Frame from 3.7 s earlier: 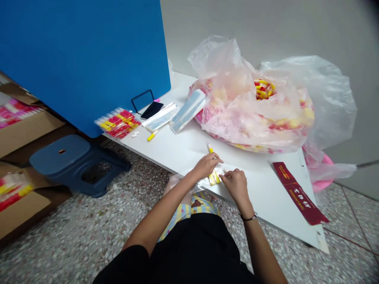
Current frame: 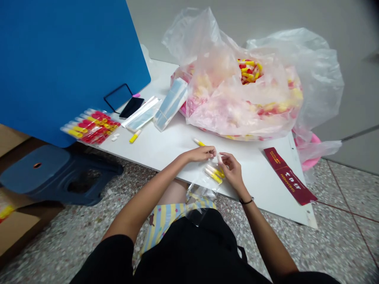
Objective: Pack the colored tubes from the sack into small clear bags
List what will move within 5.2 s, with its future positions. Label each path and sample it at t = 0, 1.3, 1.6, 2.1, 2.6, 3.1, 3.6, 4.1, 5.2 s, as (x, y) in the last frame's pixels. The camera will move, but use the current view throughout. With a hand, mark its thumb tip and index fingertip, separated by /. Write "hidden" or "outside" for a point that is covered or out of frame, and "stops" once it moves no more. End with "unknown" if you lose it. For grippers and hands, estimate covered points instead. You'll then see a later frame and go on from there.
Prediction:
small clear bag with yellow tubes: (205, 183) (206, 196) (208, 196) (214, 190) (214, 191) (214, 198) (216, 200) (207, 210) (209, 195)
yellow tube with white cap: (221, 163) (217, 171) (217, 171) (220, 171) (220, 171) (222, 176) (225, 178) hidden (224, 176)
left hand: (213, 156)/(214, 158) (210, 158)/(212, 161) (211, 159)/(213, 161) (214, 159)/(214, 163) (214, 160)/(214, 162) (217, 169)/(216, 172) (217, 172)/(217, 174) (217, 172)/(219, 173) (219, 165)/(220, 168)
right hand: (220, 162)/(220, 154) (217, 163)/(213, 164) (218, 164)/(215, 166) (222, 164)/(217, 166) (221, 164)/(219, 166) (219, 176)/(218, 170) (223, 177)/(221, 174) (216, 186)/(212, 188) (225, 169)/(225, 170)

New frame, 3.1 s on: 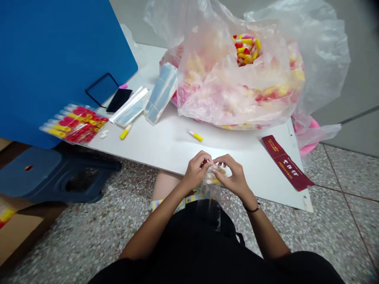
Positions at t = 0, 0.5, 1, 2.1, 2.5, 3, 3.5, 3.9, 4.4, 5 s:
small clear bag with yellow tubes: (210, 192) (212, 195) (204, 204) (206, 189) (195, 178) (198, 174) (202, 184) (201, 186) (206, 189) (205, 193)
yellow tube with white cap: (218, 170) (221, 172) hidden (220, 168) (218, 169) (207, 167) (209, 173) (207, 170) (210, 174) (213, 174)
left hand: (213, 162)/(212, 165) (212, 166)/(213, 168) (213, 166)/(214, 167) (214, 158)/(216, 160) (224, 174)/(218, 155) (213, 174)/(206, 152) (205, 163)/(205, 160) (199, 162)/(203, 164) (202, 163)/(207, 164) (207, 164)/(208, 169)
right hand: (214, 170)/(213, 164) (219, 170)/(217, 168) (213, 179)/(208, 182) (221, 162)/(221, 162) (224, 150)/(223, 147) (211, 146)/(214, 148) (213, 170)/(214, 172) (211, 169)/(208, 171) (209, 168)/(208, 173) (213, 167)/(211, 169)

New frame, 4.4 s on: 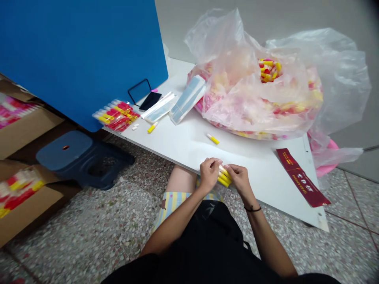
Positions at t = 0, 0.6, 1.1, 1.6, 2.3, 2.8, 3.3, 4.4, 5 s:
small clear bag with yellow tubes: (219, 185) (218, 188) (223, 183) (222, 158) (208, 149) (206, 150) (204, 152) (200, 146) (199, 147)
yellow tube with white cap: (225, 172) (227, 172) (231, 168) (219, 162) (205, 155) (205, 153) (201, 153) (199, 149) (200, 148)
left hand: (219, 160)/(223, 163) (223, 162)/(223, 167) (227, 158)/(227, 160) (215, 169)/(229, 168) (207, 180)/(209, 170) (205, 179)/(207, 170) (198, 178)/(205, 171) (204, 170)/(206, 159) (204, 176)/(205, 163)
right hand: (224, 166)/(222, 172) (228, 166)/(225, 168) (230, 162)/(229, 164) (238, 172)/(235, 165) (211, 180)/(209, 168) (211, 180)/(210, 168) (213, 182)/(211, 168) (206, 177)/(203, 161) (211, 172)/(204, 159)

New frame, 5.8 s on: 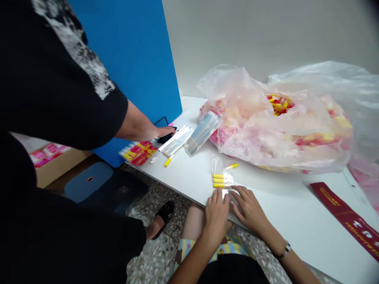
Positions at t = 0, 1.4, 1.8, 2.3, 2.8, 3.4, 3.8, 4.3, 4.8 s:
small clear bag with yellow tubes: (221, 178) (217, 174) (216, 173) (213, 180) (221, 189) (219, 199) (222, 199) stops
yellow tube with white cap: (221, 177) (217, 171) (216, 170) (211, 178) hidden hidden hidden (228, 201) (227, 198)
yellow tube with white cap: (232, 166) (232, 166) (232, 166) (245, 176) (259, 186) (248, 190) (253, 190) (264, 188) (258, 184)
left hand: (230, 217)/(228, 195) (240, 218)/(227, 192) (239, 215)/(225, 189) (235, 214)/(226, 193) (231, 211)/(228, 178) (247, 203)/(228, 178) (242, 185)/(244, 180) (245, 191)/(261, 195) (242, 184)/(252, 188)
right hand: (232, 201)/(227, 192) (228, 199)/(226, 184) (223, 198)/(222, 183) (233, 170)/(225, 161) (259, 181)/(261, 171) (249, 185)/(248, 174) (251, 185)/(250, 176) (263, 179)/(264, 175) (260, 177)/(264, 173)

